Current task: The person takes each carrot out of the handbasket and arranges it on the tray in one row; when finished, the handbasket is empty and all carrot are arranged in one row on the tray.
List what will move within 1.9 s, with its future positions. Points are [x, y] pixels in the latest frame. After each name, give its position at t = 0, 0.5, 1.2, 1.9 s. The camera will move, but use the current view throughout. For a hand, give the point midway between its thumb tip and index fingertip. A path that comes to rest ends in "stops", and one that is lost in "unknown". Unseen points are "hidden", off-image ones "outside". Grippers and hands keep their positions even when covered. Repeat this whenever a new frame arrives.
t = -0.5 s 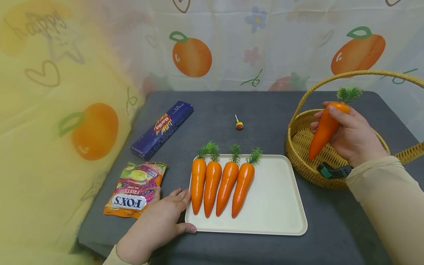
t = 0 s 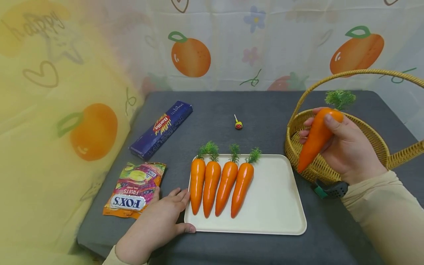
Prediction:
orange carrot with green top: [318, 137] [298, 161] [276, 184] [271, 189]
right hand: [312, 113] [288, 136] [264, 159] [264, 164]

